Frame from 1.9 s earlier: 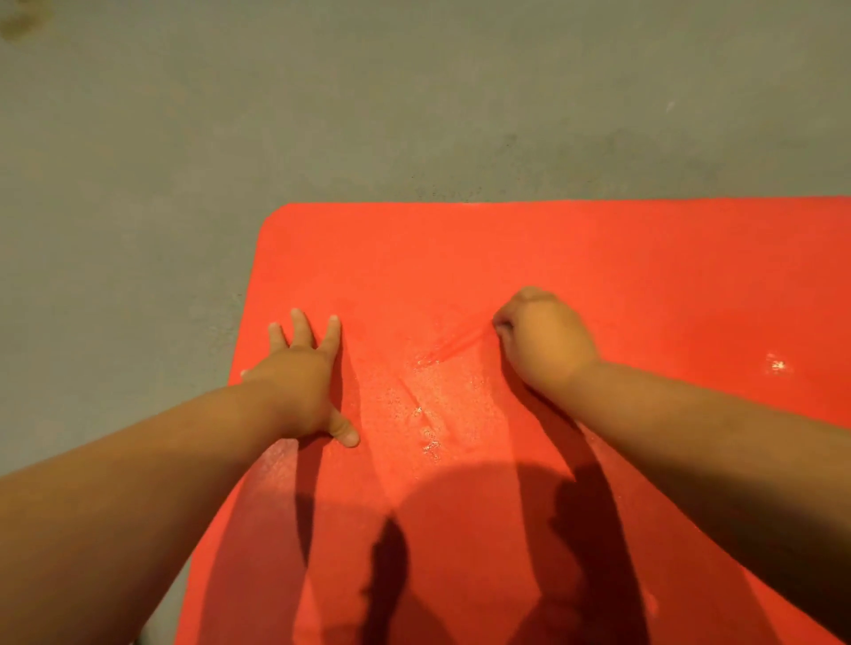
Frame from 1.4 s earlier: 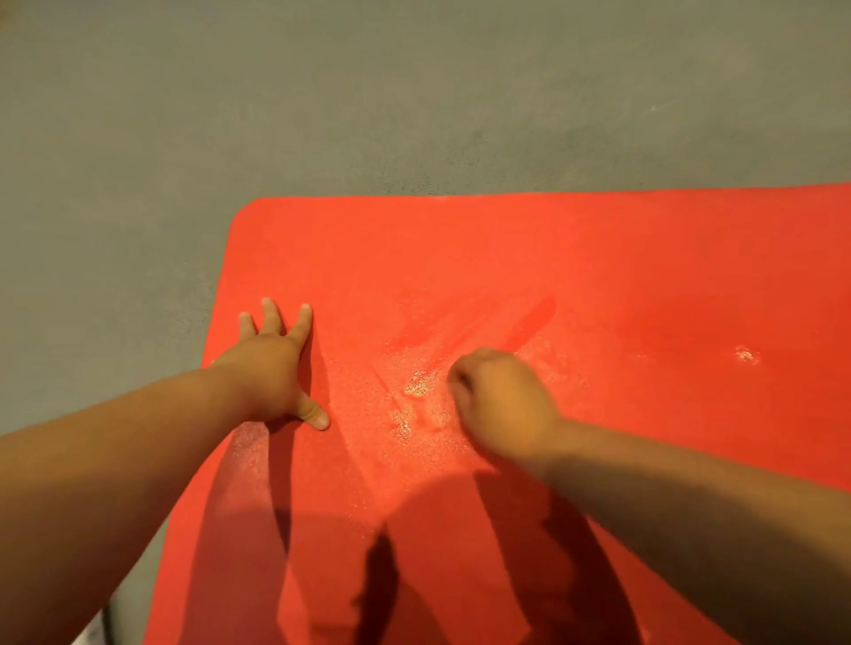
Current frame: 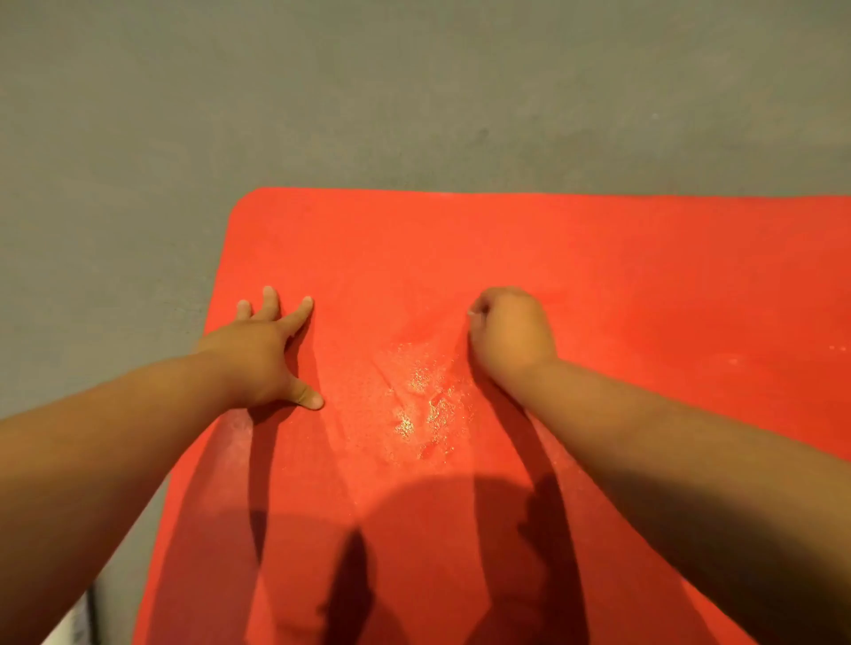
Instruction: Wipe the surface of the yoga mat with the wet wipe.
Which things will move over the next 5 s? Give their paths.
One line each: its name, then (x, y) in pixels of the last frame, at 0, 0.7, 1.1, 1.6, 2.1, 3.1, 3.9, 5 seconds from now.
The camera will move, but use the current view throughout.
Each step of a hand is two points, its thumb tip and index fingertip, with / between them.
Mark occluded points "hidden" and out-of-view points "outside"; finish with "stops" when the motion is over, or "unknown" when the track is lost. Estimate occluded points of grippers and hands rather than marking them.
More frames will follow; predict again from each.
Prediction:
crumpled white wet wipe: (473, 317) hidden hidden hidden (326, 310) (344, 268) hidden (228, 237)
left hand: (324, 409)/(311, 289) (266, 389)/(273, 271) (265, 390)/(273, 272) (232, 348)/(221, 254) (233, 351)/(220, 258) (230, 353)/(231, 241) (231, 348)/(237, 236) (229, 352)/(199, 251)
right hand: (483, 315)/(479, 315) (382, 353)/(364, 348) (384, 302)/(378, 301) (355, 332)/(340, 327) (342, 307)/(331, 302) (357, 270)/(343, 268) (413, 203)/(408, 205) (232, 229)/(233, 234)

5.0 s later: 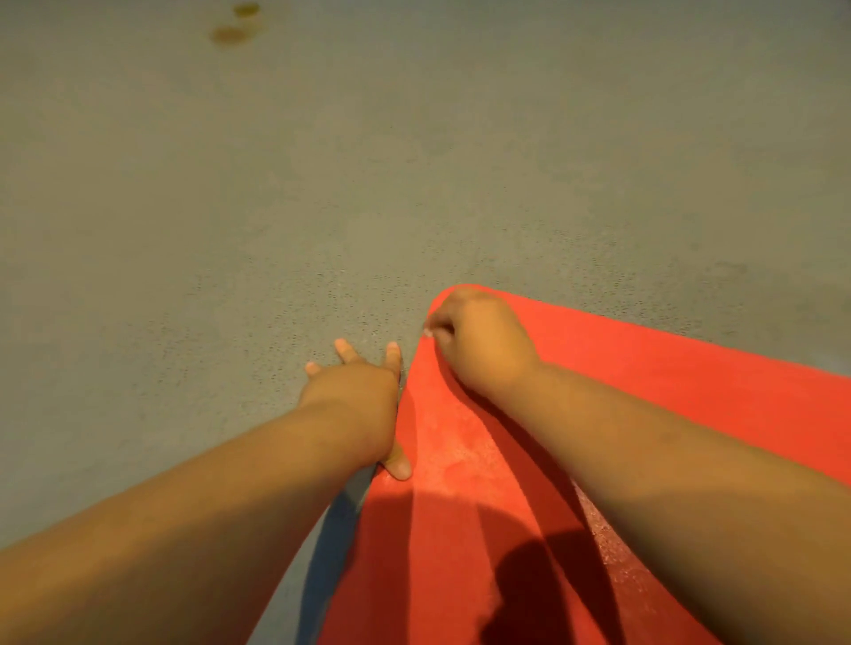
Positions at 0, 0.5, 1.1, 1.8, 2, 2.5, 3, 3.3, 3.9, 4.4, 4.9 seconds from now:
crumpled white wet wipe: (428, 332) (423, 424) (651, 344) (399, 583) (458, 408) (711, 471) (826, 576) outside outside outside outside
left hand: (403, 477)/(389, 337) (403, 475)/(394, 330) (403, 473)/(395, 329) (375, 612)/(372, 449) (357, 616)/(377, 450) outside/(390, 475) outside outside outside outside outside
right hand: (439, 327)/(432, 328) (439, 427)/(430, 434) (669, 348)/(659, 343) (406, 590)/(402, 581) (464, 408)/(465, 402) (734, 476)/(723, 466) outside/(832, 576) outside outside outside outside

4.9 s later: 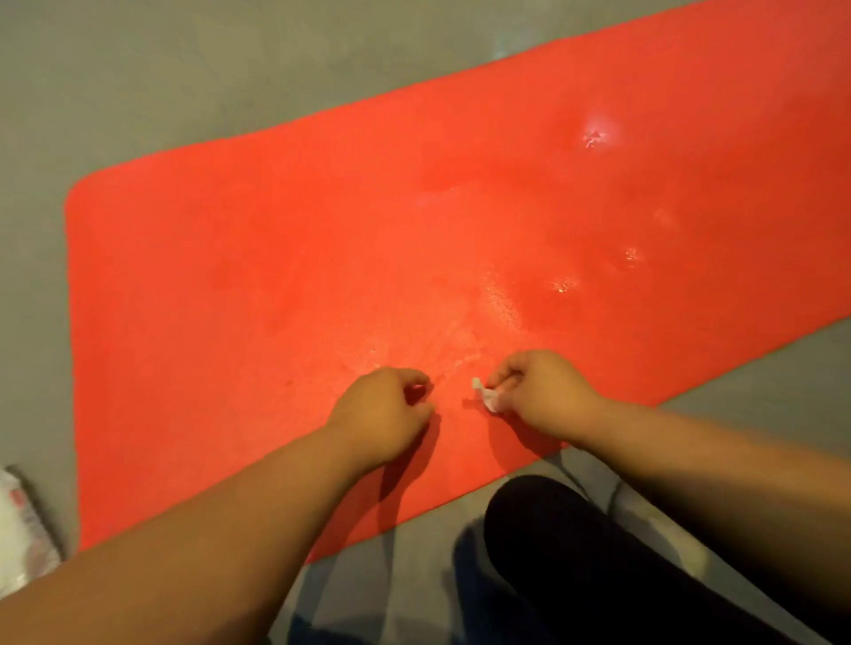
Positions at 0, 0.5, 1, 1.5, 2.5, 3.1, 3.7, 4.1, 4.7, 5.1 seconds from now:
crumpled white wet wipe: (488, 395) (523, 407) (441, 346) (441, 368) (473, 389) (522, 424) (561, 441) (547, 386) (580, 405) (584, 386)
left hand: (432, 403)/(430, 380) (519, 388)/(517, 403) (438, 345)/(427, 352) (433, 368)/(428, 377) (464, 394)/(467, 400) (520, 432)/(522, 438) (564, 445)/(558, 453) (549, 390)/(541, 400) (575, 405)/(575, 405) (581, 393)/(580, 396)
right hand: (497, 404)/(489, 392) (517, 406)/(519, 405) (529, 391)/(523, 389) (586, 372)/(563, 343) (607, 401)/(572, 344) (622, 355)/(616, 298) (613, 373)/(609, 304) (619, 373)/(617, 308) (635, 360)/(631, 309) (649, 365)/(633, 319)

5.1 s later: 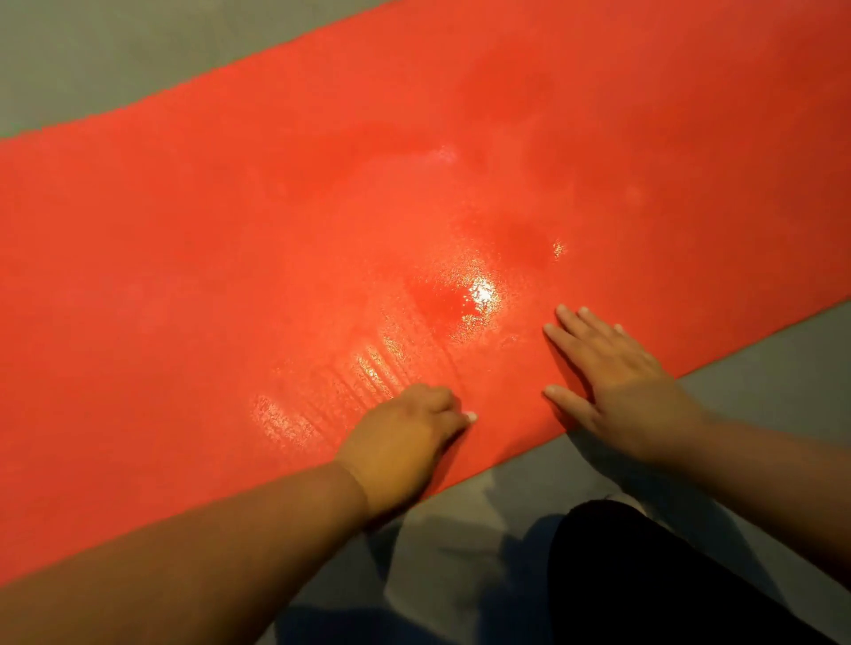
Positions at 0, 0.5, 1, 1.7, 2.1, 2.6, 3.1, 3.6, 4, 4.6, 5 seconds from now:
crumpled white wet wipe: (471, 418) (464, 379) (490, 383) (447, 239) (477, 315) (519, 347) (510, 369) (471, 396) (557, 399) (426, 491) (587, 392)
left hand: (460, 430)/(470, 427) (455, 396)/(464, 390) (480, 399)/(482, 397) (444, 237)/(438, 239) (468, 320)/(477, 317) (490, 363)/(502, 332) (348, 524)/(342, 386) (343, 533)/(344, 397) (336, 501)/(343, 397) (344, 486)/(339, 404) (397, 425)/(405, 347)
right hand: (550, 390)/(546, 327) (549, 383)/(544, 327) (548, 381)/(542, 324) (583, 360)/(584, 297) (583, 364)/(578, 305) (554, 368)/(538, 327) (511, 362)/(511, 358) (478, 396)/(462, 386) (560, 388)/(547, 380) (435, 467)/(419, 454) (591, 391)/(571, 377)

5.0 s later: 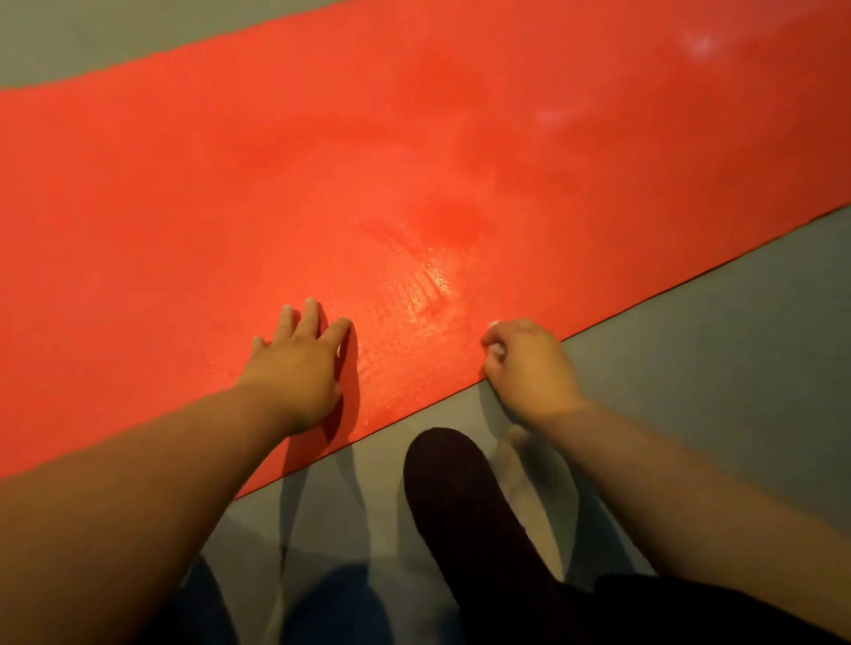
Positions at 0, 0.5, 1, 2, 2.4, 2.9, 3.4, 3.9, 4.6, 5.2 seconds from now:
crumpled white wet wipe: (495, 343) (508, 317) (508, 301) (505, 253) (504, 236) (445, 218) hidden hidden (264, 198) outside
left hand: (332, 378)/(342, 310) (341, 387)/(344, 311) (373, 310)/(364, 253) (363, 315)/(370, 247) (353, 322)/(369, 245) (341, 289)/(347, 218) (302, 290)/(283, 205) (303, 290)/(283, 204) (242, 179)/(243, 175) outside
right hand: (501, 345)/(487, 336) (511, 334)/(495, 329) (505, 320)/(491, 317) (445, 302)/(439, 305) (515, 236)/(509, 236) (455, 222)/(449, 224) (419, 228)/(406, 223) (359, 249)/(350, 253) (307, 249)/(316, 253) (184, 74)/(220, 35)

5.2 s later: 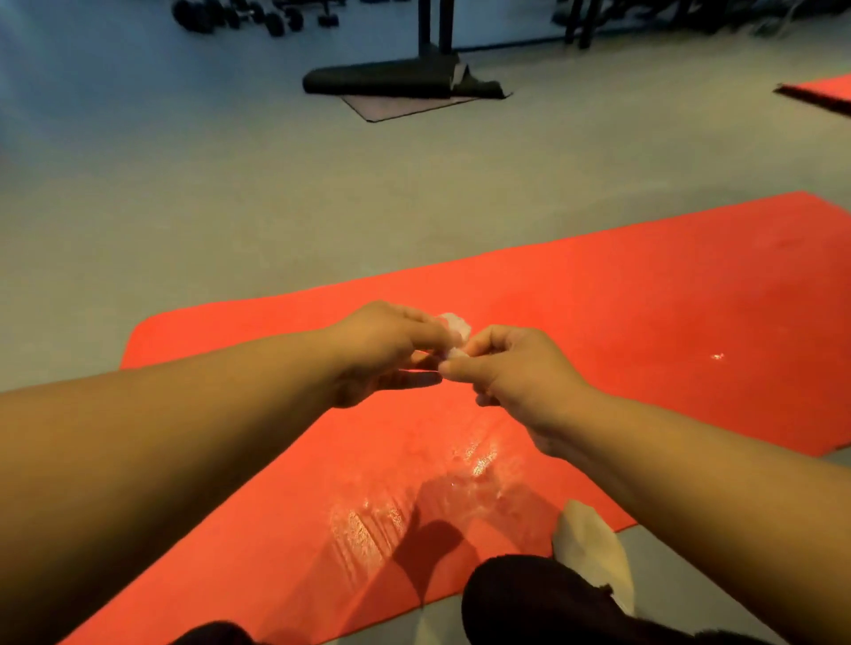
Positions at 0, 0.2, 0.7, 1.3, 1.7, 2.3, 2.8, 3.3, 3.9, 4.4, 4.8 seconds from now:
crumpled white wet wipe: (453, 332) (455, 340) (420, 347) (444, 420) (403, 389) (487, 452) (515, 436) (543, 414) (539, 346) (491, 331) (469, 307)
left hand: (462, 330)/(463, 341) (440, 327)/(452, 333) (419, 361)/(413, 364) (440, 431)/(436, 437) (402, 399)/(399, 403) (489, 451)/(477, 462) (515, 432)/(503, 438) (541, 410)/(529, 413) (541, 349)/(536, 354) (486, 336)/(484, 342) (471, 307)/(468, 309)
right hand: (438, 370)/(461, 362) (458, 373)/(482, 362) (505, 423)/(499, 413) (517, 445)/(508, 412) (513, 438)/(503, 404) (532, 438)/(526, 403) (567, 431)/(566, 397) (582, 432)/(580, 404) (591, 428)/(585, 405) (556, 405)/(553, 379) (529, 388)/(525, 362)

